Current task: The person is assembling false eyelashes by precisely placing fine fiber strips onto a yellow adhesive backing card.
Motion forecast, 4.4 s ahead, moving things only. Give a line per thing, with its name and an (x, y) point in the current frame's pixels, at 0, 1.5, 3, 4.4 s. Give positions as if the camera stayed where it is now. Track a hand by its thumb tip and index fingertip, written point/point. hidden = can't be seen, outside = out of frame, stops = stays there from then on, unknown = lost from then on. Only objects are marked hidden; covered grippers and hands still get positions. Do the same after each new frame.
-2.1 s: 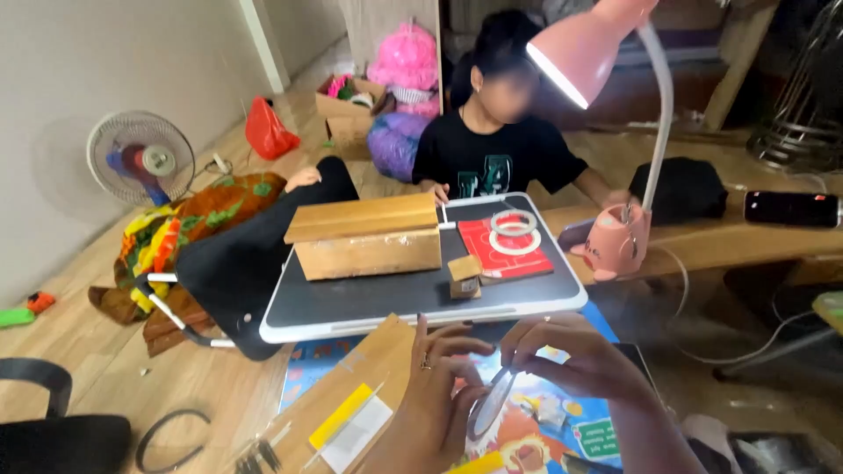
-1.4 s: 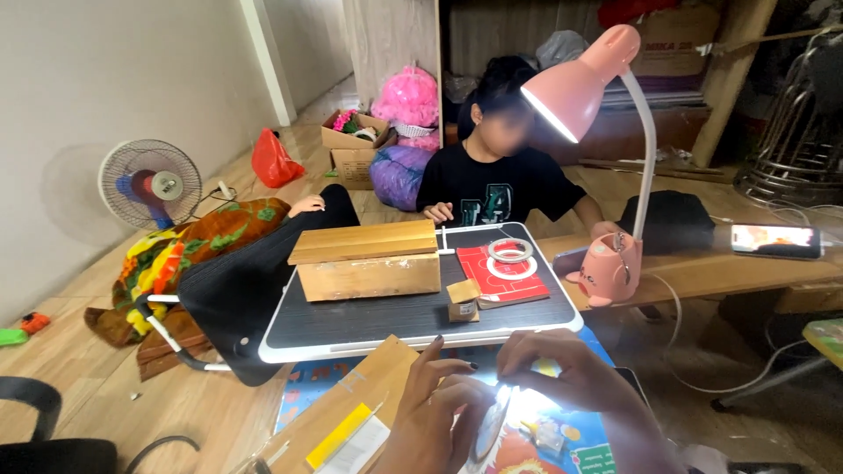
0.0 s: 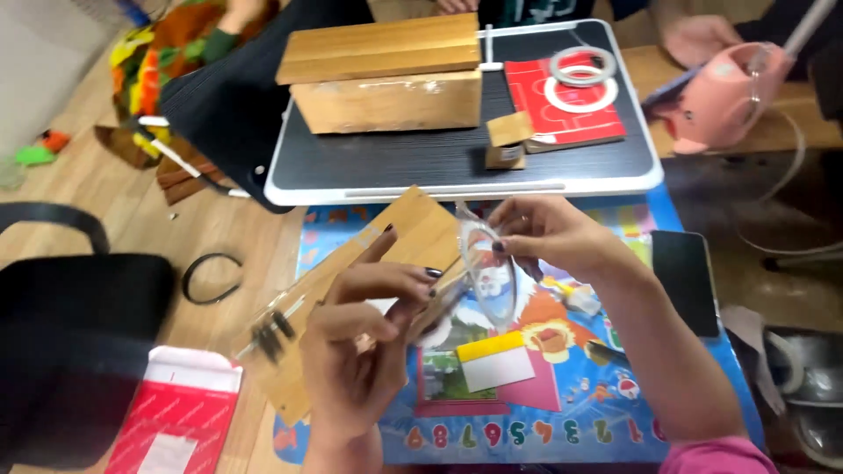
silver tape roll in clear wrap: (487, 270) (650, 406) (566, 352) (607, 391)
left hand: (403, 299)/(386, 330) (482, 374)/(444, 366) (459, 367)/(445, 368) (453, 358)/(447, 366)
right hand: (494, 242)/(488, 231) (669, 359)/(656, 359) (566, 338)/(565, 323) (616, 406)/(614, 356)

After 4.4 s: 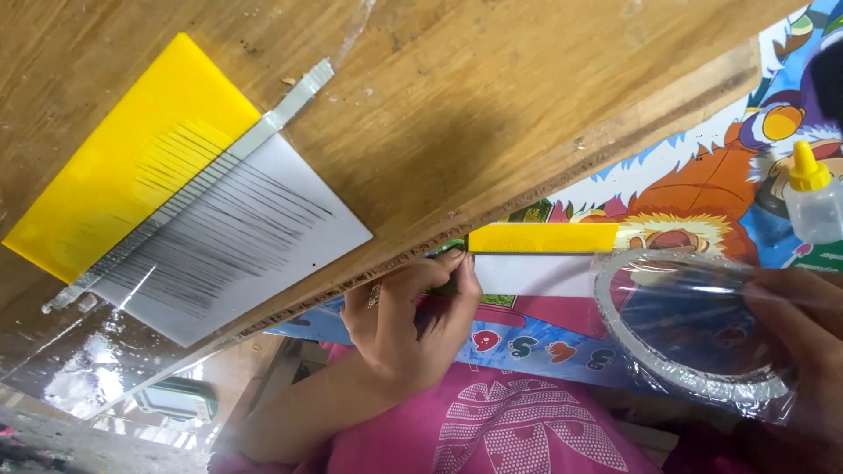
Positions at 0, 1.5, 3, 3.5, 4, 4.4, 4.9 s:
silver tape roll in clear wrap: (692, 325) (682, 327) (706, 197) stops
small metal nippers: hidden hidden hidden hidden hidden outside (667, 385)
small yellow and white backing card: (541, 259) (550, 253) (578, 274) (578, 285) (576, 345) (546, 319) (537, 286)
left hand: (458, 249)/(444, 285) (521, 271)/(549, 251) (553, 318)/(623, 307) (568, 327)/(629, 310) (596, 356)/(677, 451) (494, 428)/(507, 427) (480, 346)/(461, 336)
right hand: (692, 359)/(753, 292) (703, 309)/(744, 298) outside unknown

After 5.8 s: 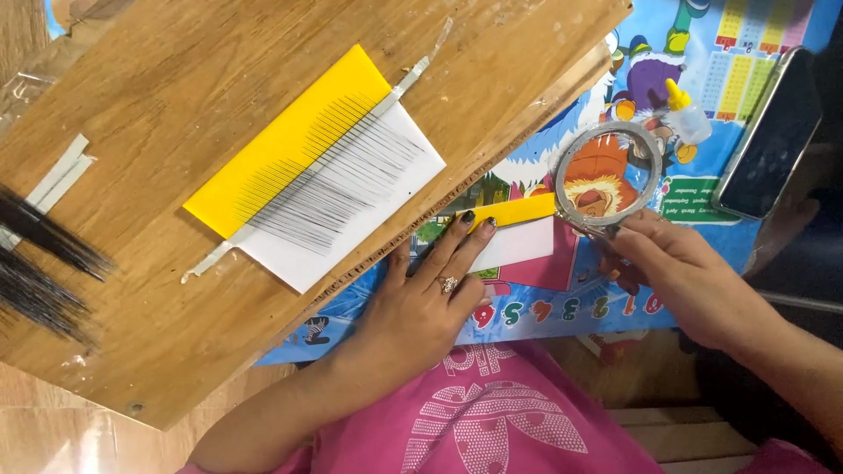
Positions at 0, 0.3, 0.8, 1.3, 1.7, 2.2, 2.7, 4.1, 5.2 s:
small metal nippers: (589, 229) (595, 236) (606, 281) (605, 292) (640, 250) (602, 226) (585, 221) (563, 205) (591, 228)
small yellow and white backing card: (508, 232) (510, 235) (501, 245) (501, 244) (508, 243) (499, 249) (498, 248) (489, 249) (489, 249)
left hand: (475, 301)/(472, 292) (472, 304)/(473, 298) (475, 310)/(462, 307) (468, 312)/(455, 309) (503, 298)/(478, 303) (481, 306)/(463, 308) (481, 303)/(460, 307) (467, 306)/(441, 317) (463, 310)/(442, 317)
right hand: (618, 233)/(603, 274) (599, 238)/(609, 247) (609, 286)/(602, 294) (560, 267)/(571, 257) (555, 237)/(591, 217) (546, 242)/(577, 214) (551, 244)/(561, 219) (543, 232)/(557, 196) (546, 231)/(566, 209)

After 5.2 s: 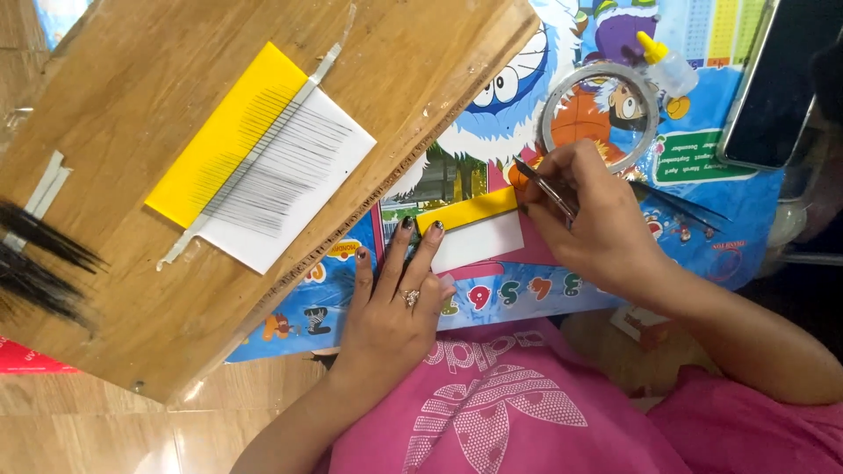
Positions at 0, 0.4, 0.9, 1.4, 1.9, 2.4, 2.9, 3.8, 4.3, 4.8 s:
small metal nippers: (547, 188) (540, 201) (558, 195) (545, 185) (568, 195) (493, 283) (548, 269) (580, 259) (589, 250) (623, 274)
left hand: (453, 290)/(432, 299) (456, 290)/(434, 296) (458, 286)/(443, 281) (459, 289)/(440, 288) (459, 287)/(439, 289) (459, 283)/(440, 288) (457, 285)/(440, 294) (435, 296)/(430, 267) (561, 270)/(575, 253) (492, 159)/(536, 116)
right hand: (529, 203)/(545, 179) (531, 213)/(540, 191) (536, 225)/(544, 198) (527, 215)/(537, 177) (553, 208)/(563, 177) (486, 281)/(514, 278) (535, 257)/(565, 263) (574, 254)/(597, 249) (599, 260)/(613, 268) (641, 217)/(637, 211)

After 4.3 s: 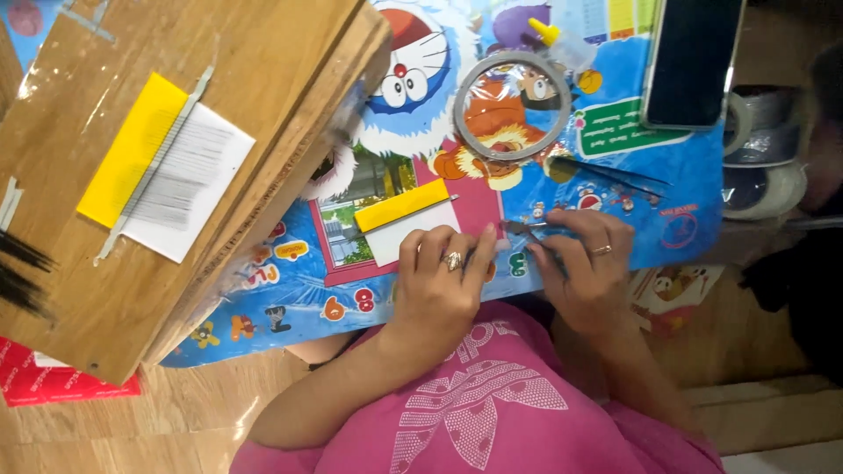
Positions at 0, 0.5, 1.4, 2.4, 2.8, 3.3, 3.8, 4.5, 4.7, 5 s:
silver tape roll in clear wrap: (512, 107) (512, 107) (532, 129) (549, 197) (535, 231) (577, 216) (469, 279) (585, 284) (632, 274) (578, 229)
small metal nippers: (533, 233) (544, 234) (564, 236) stops
left hand: (484, 250)/(491, 231) (401, 154)/(419, 109) (478, 195)/(522, 174) (505, 252)/(478, 286) (485, 248)/(500, 264) (471, 404)/(437, 436) (450, 438)/(460, 441) (624, 456)/(518, 440) (432, 442)/(411, 427) (355, 336)/(358, 339)
right hand: (531, 239)/(545, 245) (545, 189)/(540, 184) (628, 135)/(675, 173) (644, 178)/(740, 79) (633, 201)/(708, 109) (642, 151)/(707, 66) (470, 245)/(462, 223) (632, 291)/(608, 282) (683, 319)/(691, 288) (608, 270)/(585, 231)

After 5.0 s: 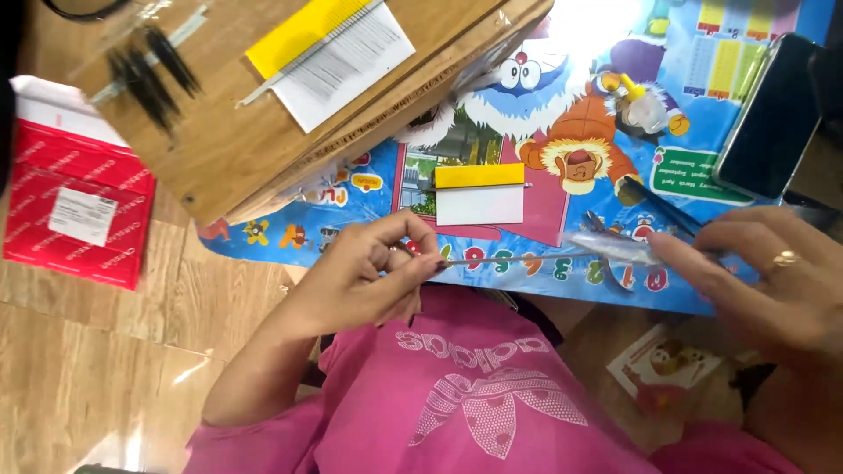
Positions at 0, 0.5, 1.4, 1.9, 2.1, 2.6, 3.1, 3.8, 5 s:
silver tape roll in clear wrap: (632, 250) (619, 185) (625, 188) (618, 182) (613, 182) (610, 185) (611, 184) (632, 196) (605, 181)
left hand: (435, 258)/(432, 265) (424, 209)/(419, 219) (420, 195)/(415, 204) (422, 187)/(410, 201) (420, 188)/(408, 199) (422, 190)/(412, 200) (424, 190)/(414, 201) (431, 203)/(420, 211) (422, 200)/(414, 209)
right hand: (663, 284)/(658, 239) (608, 222)/(588, 197) (580, 213)/(571, 179) (569, 193)/(569, 165) (568, 198)/(561, 164) (571, 198)/(571, 179) (573, 198)/(568, 172) (571, 210)/(564, 207) (555, 194)/(562, 193)

